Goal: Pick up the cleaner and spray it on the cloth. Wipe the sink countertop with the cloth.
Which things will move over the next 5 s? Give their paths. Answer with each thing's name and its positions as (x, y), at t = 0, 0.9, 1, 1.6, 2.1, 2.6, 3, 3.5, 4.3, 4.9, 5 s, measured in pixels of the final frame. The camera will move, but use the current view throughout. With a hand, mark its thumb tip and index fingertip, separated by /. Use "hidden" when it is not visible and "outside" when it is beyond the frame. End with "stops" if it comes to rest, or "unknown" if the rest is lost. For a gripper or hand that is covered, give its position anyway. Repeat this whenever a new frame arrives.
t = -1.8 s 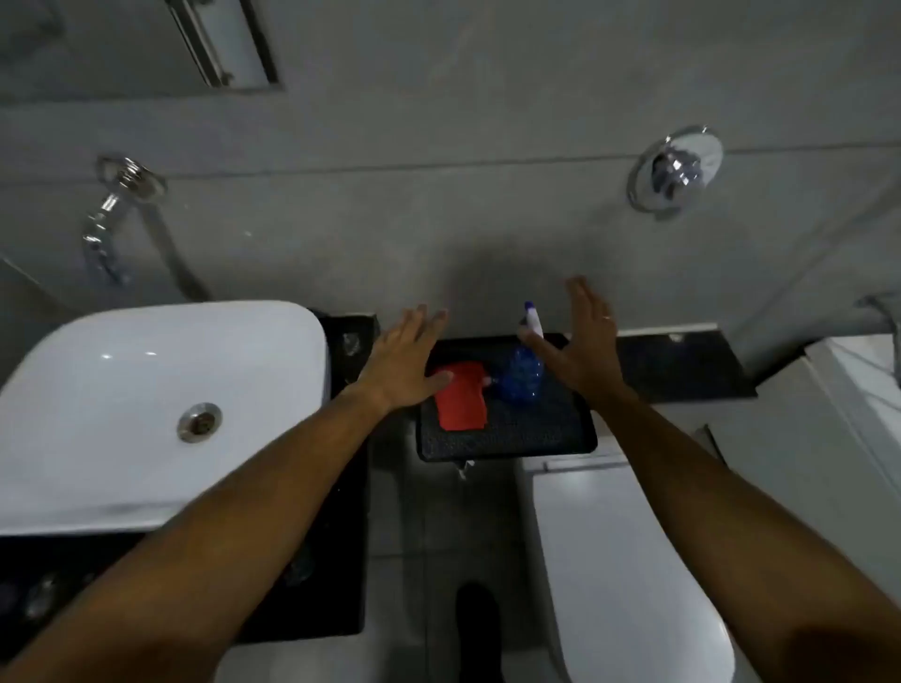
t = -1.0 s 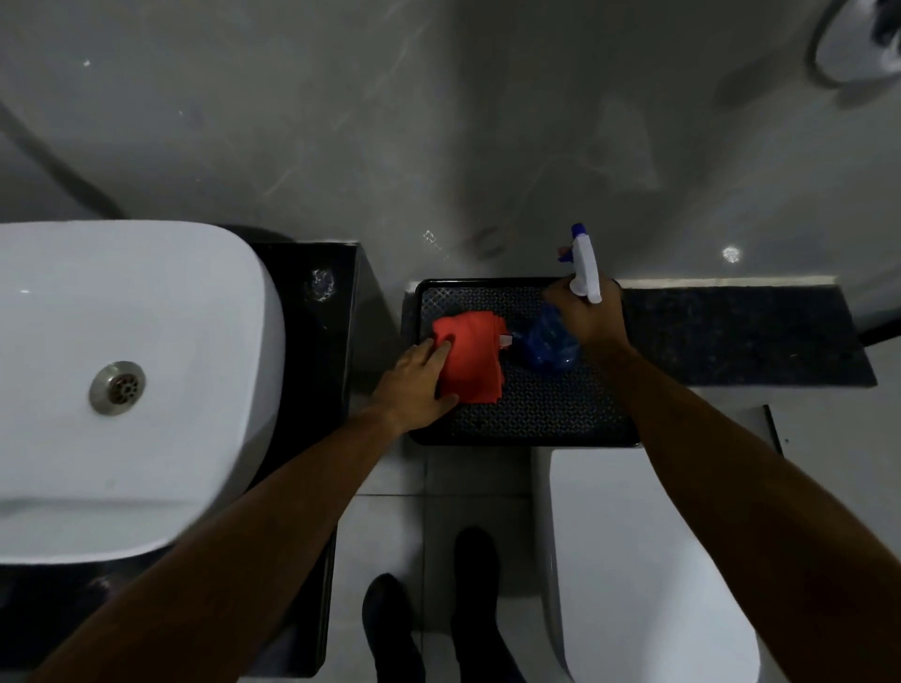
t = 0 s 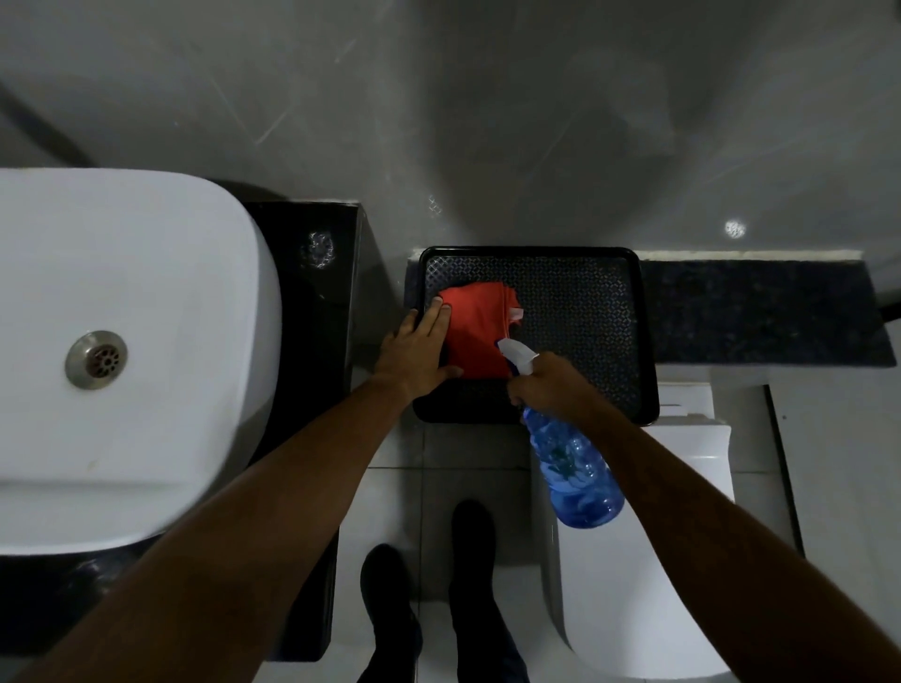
blue spray bottle: (567, 456) (568, 470) (567, 482) (552, 427) (568, 477) (557, 431) (569, 471) (588, 411) (586, 309) stops
left hand: (463, 372)/(444, 304) (458, 378)/(442, 307) (457, 384)/(442, 308) (451, 410)/(436, 315) stops
right hand: (514, 396)/(508, 386) (522, 400)/(516, 377) (515, 409)/(515, 401) (508, 357)/(503, 328) (515, 404)/(525, 408) (513, 355)/(519, 356) (516, 389)/(516, 381) (550, 331)/(546, 301) (592, 301)/(648, 290) (480, 318)/(510, 307) (477, 316)/(490, 309)

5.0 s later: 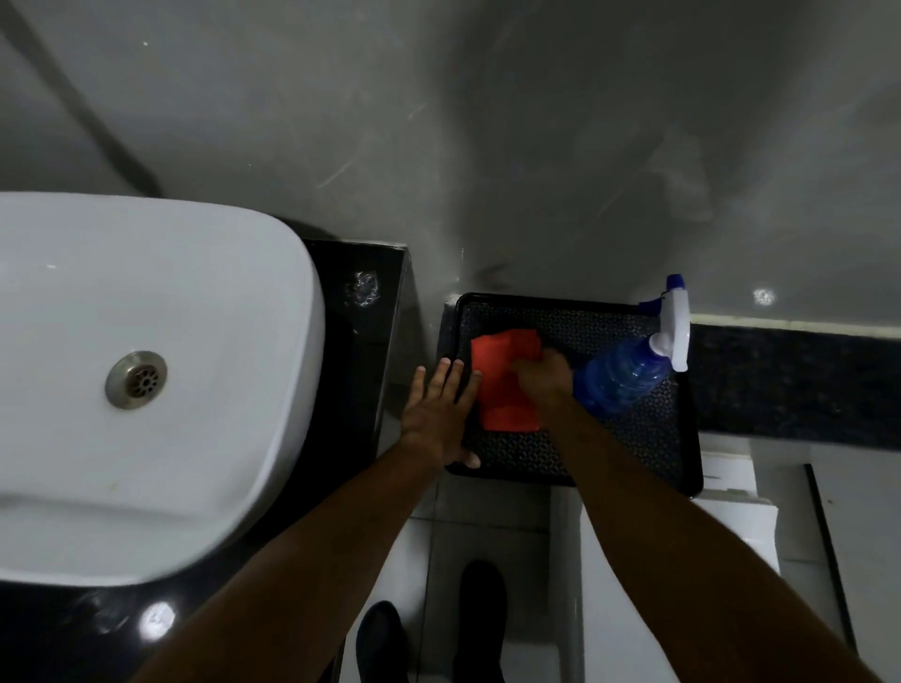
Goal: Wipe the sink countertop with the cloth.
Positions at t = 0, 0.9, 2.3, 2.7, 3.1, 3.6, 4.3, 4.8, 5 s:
red cloth: (505, 379) (368, 273) (310, 583) (278, 667) (345, 457) (374, 258) (303, 607) (246, 625) (262, 601)
left hand: (477, 462)/(473, 365) (320, 337)/(281, 261) (187, 491)/(197, 401) (209, 498)/(221, 404) (226, 513)/(240, 409) (227, 497)/(230, 401) (182, 506)/(185, 412) (302, 676)/(300, 601) (321, 624)/(307, 547)
right hand: (512, 365)/(524, 359) (349, 334)/(323, 294) (273, 655)/(265, 589) outside/(259, 656) (323, 487)/(369, 434) (359, 302)/(358, 256) (243, 650)/(293, 567) (276, 542)/(284, 487) (154, 496)/(161, 445)

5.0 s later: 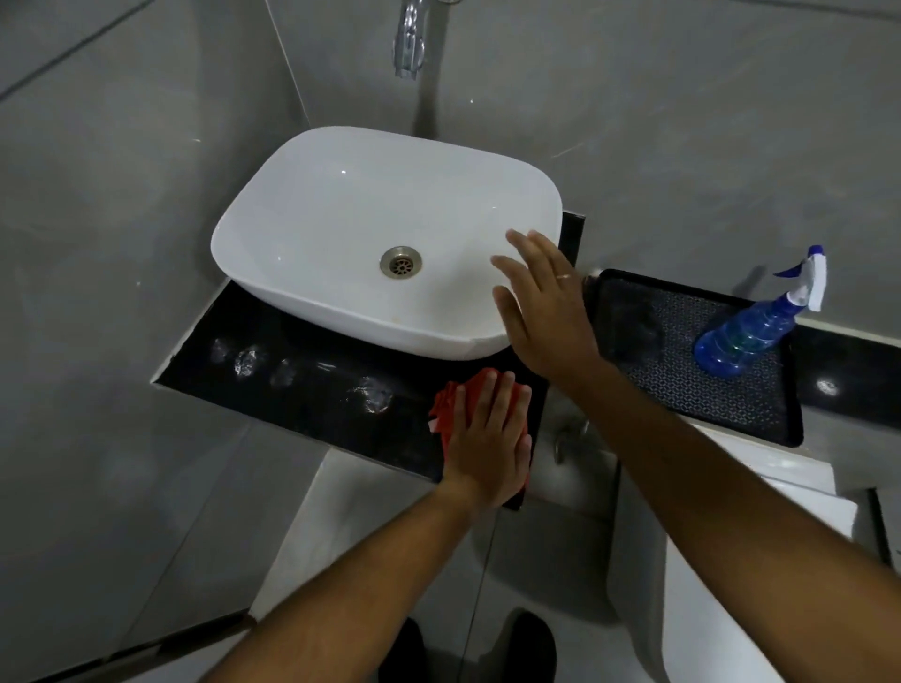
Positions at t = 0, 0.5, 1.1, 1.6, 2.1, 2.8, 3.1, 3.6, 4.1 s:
red cloth: (476, 420) (422, 404) (294, 367) (214, 343) (216, 338) (332, 382) (305, 382) (201, 364) (205, 366)
left hand: (524, 437)/(516, 388) (454, 416)/(461, 374) (321, 377)/(337, 344) (232, 345)/(241, 313) (235, 340)/(239, 308) (370, 396)/(368, 359) (325, 406)/(334, 367) (219, 416)/(224, 343) (219, 423)/(229, 337)
right hand: (503, 284)/(502, 261) (417, 291)/(423, 269) (347, 294)/(358, 262) (349, 292)/(360, 260) (353, 289)/(362, 259) (352, 285)/(366, 260) (362, 292)/(374, 265) (356, 300)/(375, 266) (353, 299)/(369, 263)

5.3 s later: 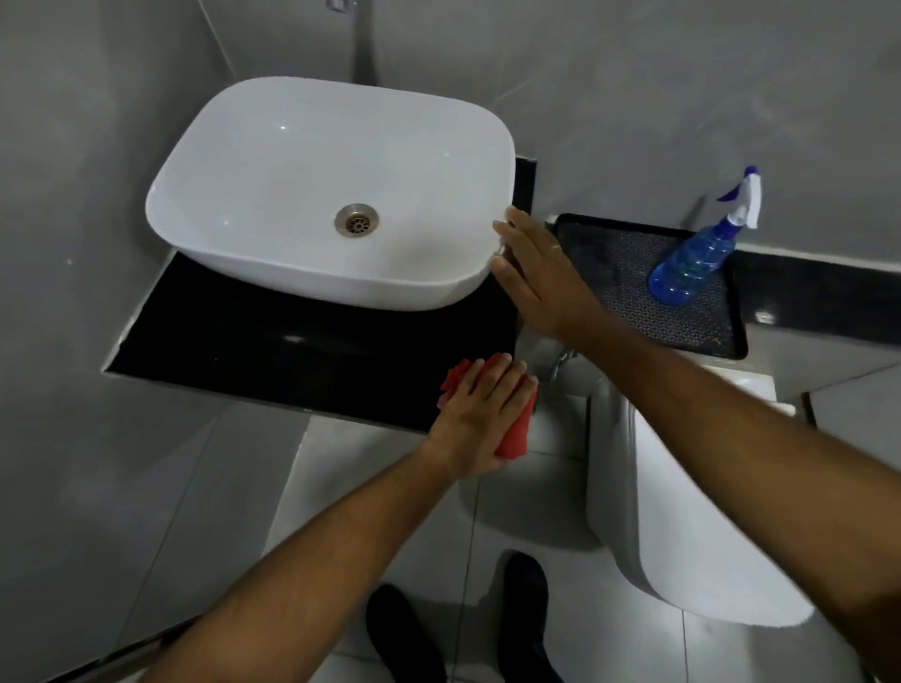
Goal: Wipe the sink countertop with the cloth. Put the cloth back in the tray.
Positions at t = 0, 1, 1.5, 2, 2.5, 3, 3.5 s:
red cloth: (493, 406) (501, 307) (520, 178) (557, 184) (621, 239) (626, 250) (608, 258)
left hand: (506, 463)/(522, 381) (484, 258)/(485, 216) (475, 263)/(481, 220) (477, 257)/(479, 209) (601, 242)/(616, 250) (623, 249)/(646, 242) (598, 266)/(594, 257)
right hand: (500, 259)/(505, 226) (488, 304)/(531, 286) (509, 180)/(546, 165) (560, 203)/(585, 164) (657, 215)/(629, 217) (639, 221)/(631, 237) (618, 264)/(621, 252)

